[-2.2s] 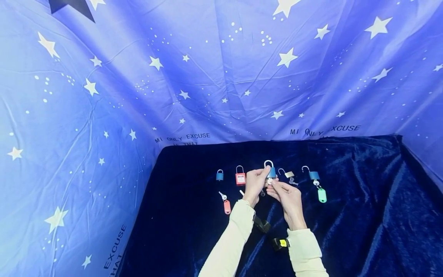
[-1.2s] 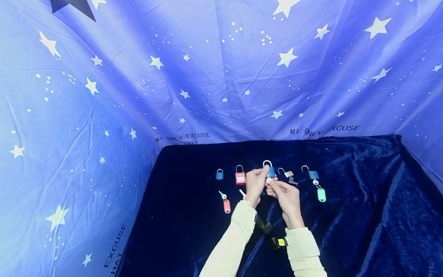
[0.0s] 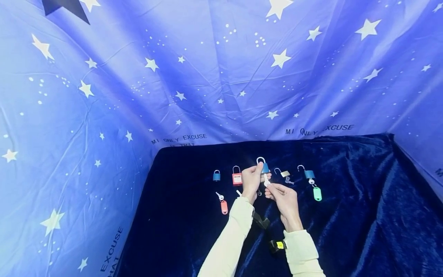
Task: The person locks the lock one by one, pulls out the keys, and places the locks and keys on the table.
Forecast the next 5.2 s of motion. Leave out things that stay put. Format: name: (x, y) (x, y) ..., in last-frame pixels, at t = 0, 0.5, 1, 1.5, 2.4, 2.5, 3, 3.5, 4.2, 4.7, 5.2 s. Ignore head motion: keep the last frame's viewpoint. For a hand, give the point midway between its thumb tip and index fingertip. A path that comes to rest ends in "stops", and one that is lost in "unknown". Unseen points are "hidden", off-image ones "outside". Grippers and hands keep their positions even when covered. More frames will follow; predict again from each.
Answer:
silver key: (267, 182) (269, 183) (272, 185) (272, 187) (271, 190) stops
left hand: (270, 165) (273, 168) (274, 172) (274, 174) (274, 171) (273, 170) (272, 170) (270, 170) (273, 167) (282, 170) (288, 175)
right hand: (273, 186) (276, 187) (279, 188) (280, 190) (279, 194) (279, 194) (279, 194) (279, 193) (286, 187) (295, 178) (296, 175)

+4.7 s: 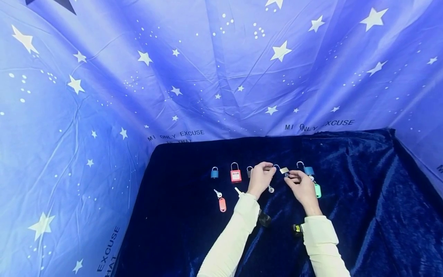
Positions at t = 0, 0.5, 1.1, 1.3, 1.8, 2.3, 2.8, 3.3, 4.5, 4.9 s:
small brass padlock: (284, 170) (284, 171) (283, 171) (284, 171) (285, 173) (285, 174) (284, 174) (283, 175) (283, 177) (280, 179)
small silver key on ring: (287, 175) (286, 176) (286, 178) (285, 178) (285, 180) (285, 180) (284, 181) (283, 182) stops
left hand: (281, 167) (287, 172) (290, 173) (290, 173) (288, 174) (288, 174) (287, 174) stops

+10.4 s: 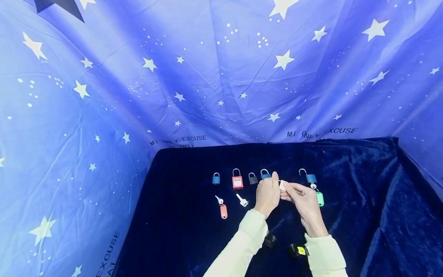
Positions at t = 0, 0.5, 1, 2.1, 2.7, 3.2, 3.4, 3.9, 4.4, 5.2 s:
small brass padlock: (282, 185) (283, 187) (281, 187) (281, 185) (285, 182) (283, 178) (282, 178) (283, 178) stops
left hand: (282, 182) (284, 182) (282, 182) (283, 181) (288, 178) (294, 181) (292, 179) stops

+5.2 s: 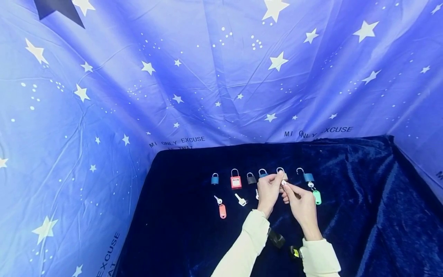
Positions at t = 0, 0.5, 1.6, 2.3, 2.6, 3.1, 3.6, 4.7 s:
small silver key on ring: (284, 182) (280, 182) (287, 187) (288, 190) (286, 191) (284, 192) (283, 192) (287, 196)
left hand: (290, 175) (286, 172) (289, 177) (293, 179) (293, 180) (293, 179) (292, 180) (279, 178)
right hand: (291, 185) (289, 186) (296, 191) (294, 195) (294, 197) stops

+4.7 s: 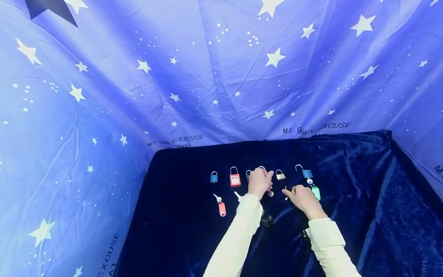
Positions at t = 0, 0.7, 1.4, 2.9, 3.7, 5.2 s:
key with green tag: (314, 190) (314, 190) (315, 191) (315, 196) (314, 195) (303, 188)
left hand: (278, 175) (285, 170) (299, 173) (312, 179) (312, 180) (306, 173)
right hand: (296, 196) (314, 189) (321, 180) (316, 177) (316, 176) (311, 172)

